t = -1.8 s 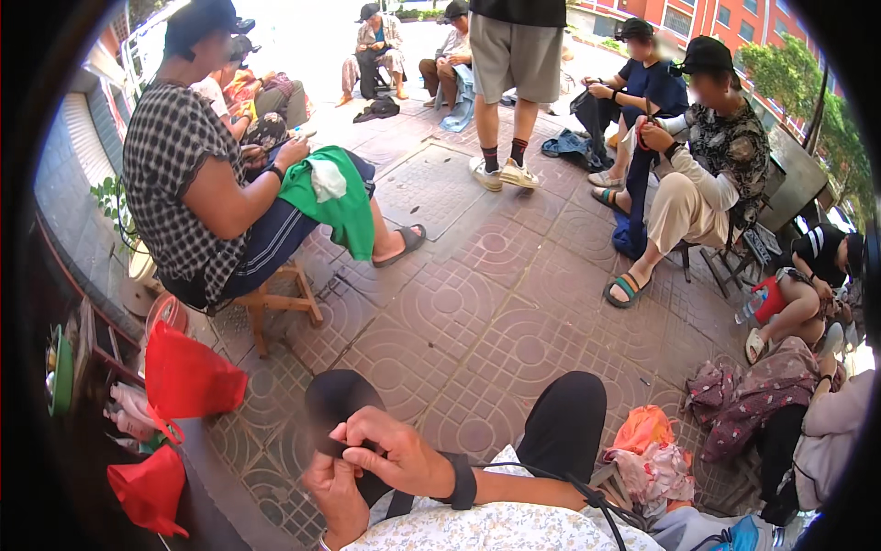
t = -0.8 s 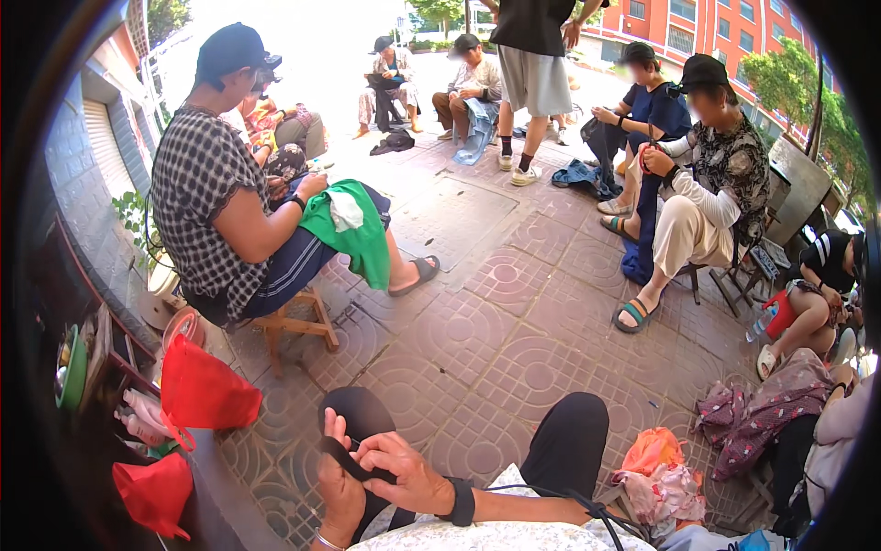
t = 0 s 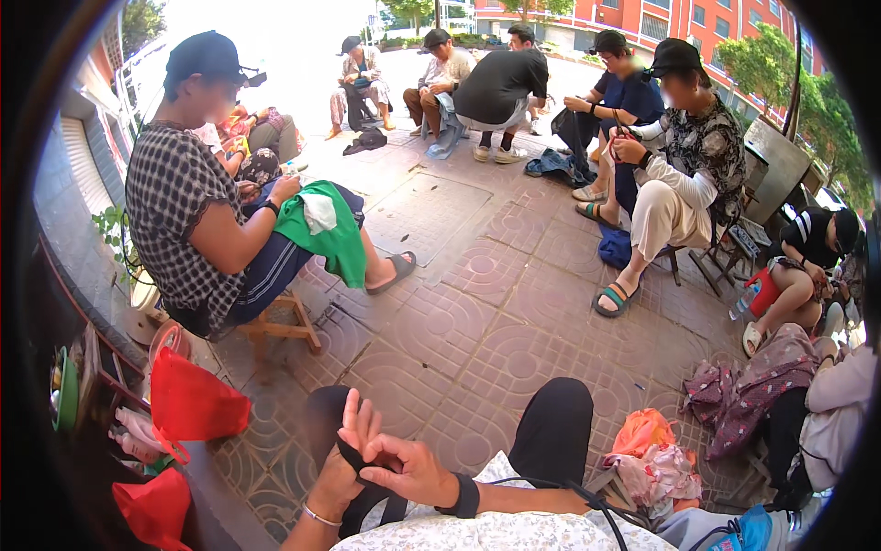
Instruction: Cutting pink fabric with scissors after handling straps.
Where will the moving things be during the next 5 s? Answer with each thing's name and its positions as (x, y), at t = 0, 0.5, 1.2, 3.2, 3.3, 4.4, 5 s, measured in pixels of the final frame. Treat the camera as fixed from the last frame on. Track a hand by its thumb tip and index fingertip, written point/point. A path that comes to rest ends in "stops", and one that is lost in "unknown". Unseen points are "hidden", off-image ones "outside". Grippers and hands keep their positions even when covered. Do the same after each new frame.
left hand: (340, 425)/(357, 392) (353, 410)/(353, 375) (380, 378)/(404, 384) (475, 414)/(473, 404) (472, 412)/(469, 404) (502, 452)/(505, 444) (527, 498)/(537, 488)
right hand: (367, 472)/(371, 457) (379, 470)/(383, 459) (382, 485)/(379, 471) (439, 481)/(444, 467) (436, 479)/(443, 466) (490, 386)/(486, 388) (421, 463)/(420, 454)

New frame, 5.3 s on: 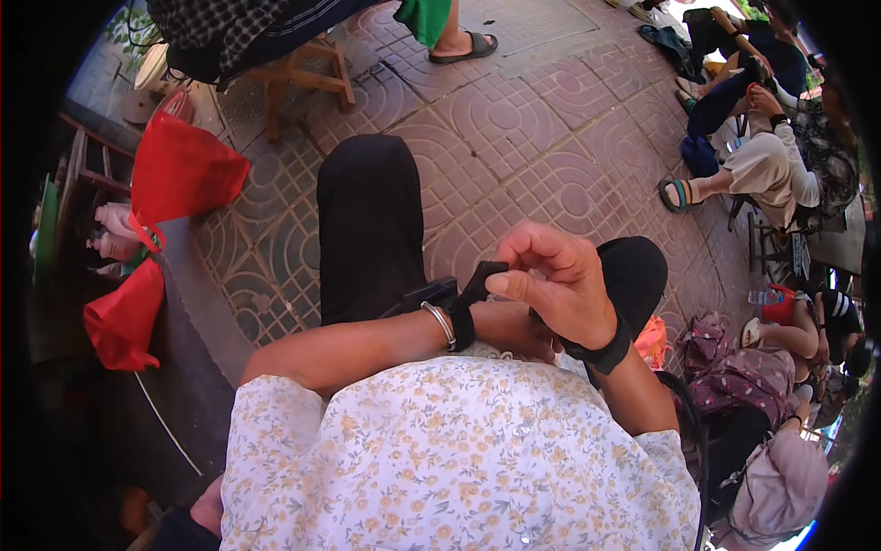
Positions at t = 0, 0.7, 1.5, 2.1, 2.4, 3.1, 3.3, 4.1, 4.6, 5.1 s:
left hand: (555, 352)/(557, 343) (547, 280)/(545, 259) (529, 340)/(529, 330) (541, 276)/(541, 273) (535, 278)/(536, 272) (551, 243)/(556, 249) (548, 212)/(552, 218) (560, 271)/(573, 246) (559, 276)/(569, 262) (541, 204)/(535, 198)
right hand: (493, 282)/(502, 268) (491, 264)/(483, 233) (485, 208)/(481, 209) (489, 259)/(486, 250) (483, 273)/(475, 256) (472, 285)/(460, 273) (475, 293)/(452, 277) (578, 150)/(575, 143) (502, 182)/(504, 176) (439, 282)/(438, 275)

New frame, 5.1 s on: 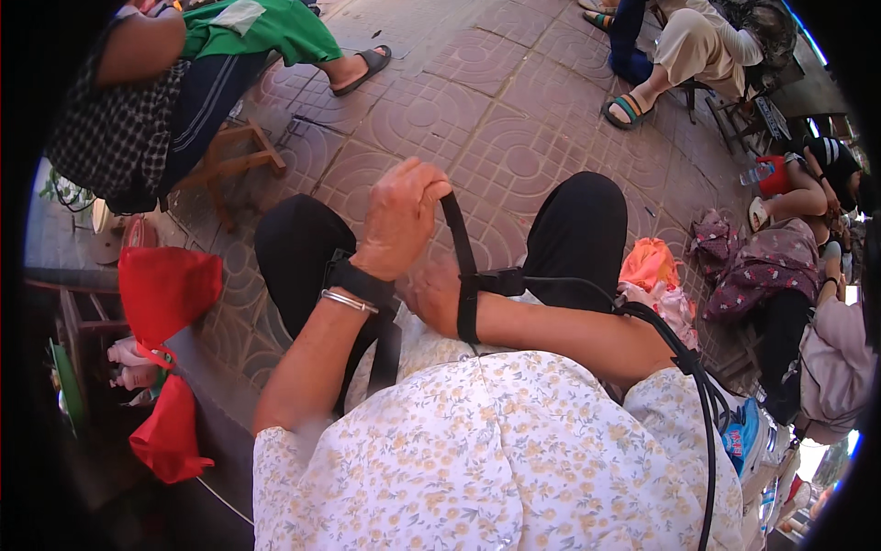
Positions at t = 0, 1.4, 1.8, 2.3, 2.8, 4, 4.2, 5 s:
left hand: (455, 192)/(447, 189) (482, 286)/(495, 267) (484, 276)/(503, 252) (444, 290)/(460, 263) (423, 294)/(433, 272) (365, 272)/(375, 254) (354, 282)/(367, 245) (431, 234)/(447, 212)
right hand: (407, 301)/(406, 294) (414, 247)/(420, 251) (539, 28)/(533, 25) (802, 59)/(793, 47) (581, 324)/(580, 314) (849, 220)/(841, 212) (807, 223)/(797, 218) (603, 300)/(596, 305)

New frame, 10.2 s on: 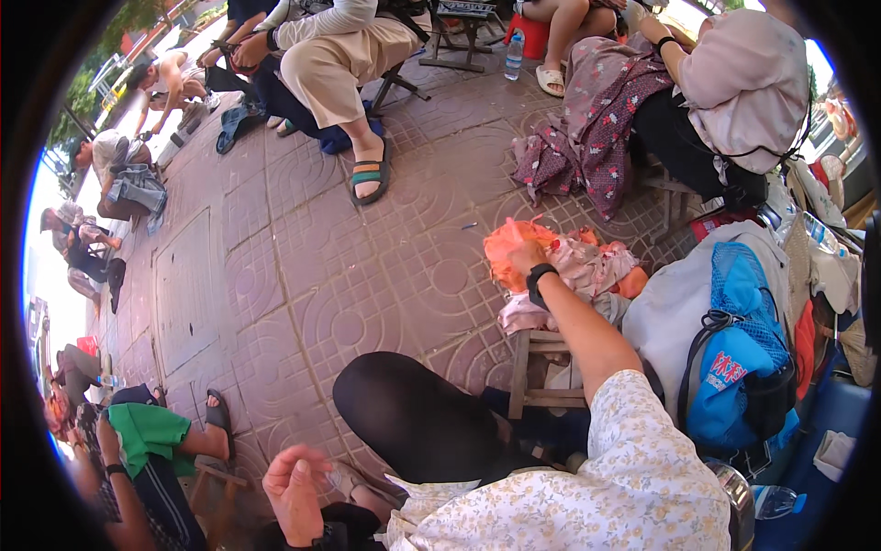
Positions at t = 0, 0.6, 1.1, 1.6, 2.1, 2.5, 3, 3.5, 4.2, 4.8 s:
coral-pink fabric: (512, 251) (450, 160) (203, 270) (371, 367) stops
large metal scissors: hidden hidden hidden hidden hidden hidden hidden hidden (805, 282) (800, 131)
left hand: (303, 458)/(305, 444) (292, 399)/(293, 380) (256, 399)/(246, 368) (313, 358)/(306, 324) (329, 331)/(328, 310) (328, 347)/(325, 328) (319, 359)/(316, 344) (305, 364)/(307, 351) (333, 361)/(332, 348) (369, 361)/(370, 343)
right hand: (511, 253)/(515, 240) (475, 66)/(464, 65) (181, 174)/(179, 164) (347, 283)/(351, 272) (773, 179)/(766, 174) (796, 311)/(797, 311) (776, 347)/(780, 347) (785, 327)/(804, 310) (806, 287)/(805, 293) (794, 162)/(796, 155)

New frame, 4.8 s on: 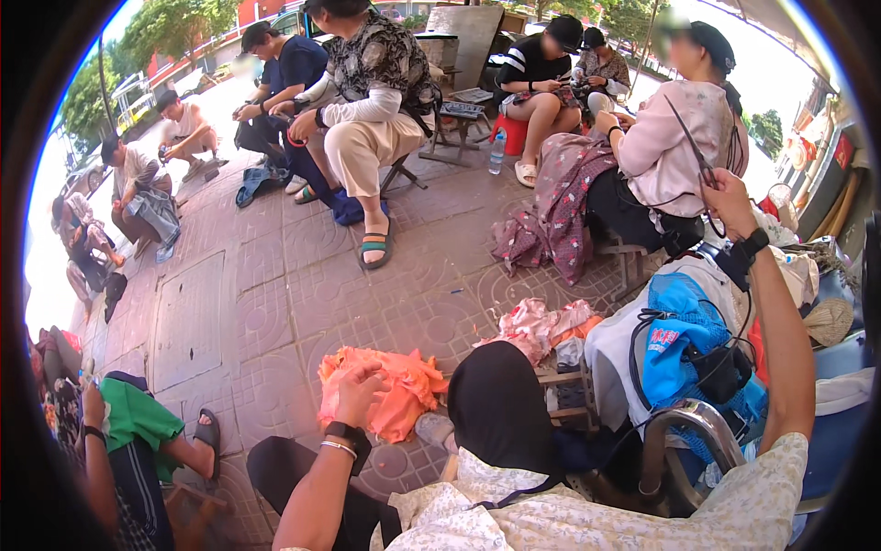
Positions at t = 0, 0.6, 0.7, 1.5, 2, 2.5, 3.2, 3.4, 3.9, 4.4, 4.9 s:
coral-pink fabric: (388, 390) (388, 390) (388, 390) (388, 390) (377, 386) (370, 382) (310, 392) (282, 390) (279, 383) (283, 387) (288, 388)
large metal scissors: (702, 163) (405, 248) (395, 274) (395, 274) (388, 288) (366, 292) (355, 298) (344, 307) (333, 294) (358, 270) (342, 305)
left hand: (382, 374)/(383, 362) (364, 394)/(363, 386) (348, 400)/(347, 392) (388, 425)/(376, 419) (406, 412)/(385, 409) (380, 381)/(376, 387) (289, 336)/(292, 325) (269, 339)/(273, 324) (271, 347)/(277, 334) (268, 370)/(273, 359) (278, 369)/(283, 357)
right hand: (701, 187)/(703, 182) (395, 262)/(412, 266) (380, 281)/(399, 286) (392, 276)/(397, 297) (383, 294)/(396, 309) (355, 300)/(370, 308) (340, 315)/(352, 314) (332, 323)/(343, 321) (323, 300)/(334, 313) (351, 271)/(359, 289) (331, 312)/(346, 321)

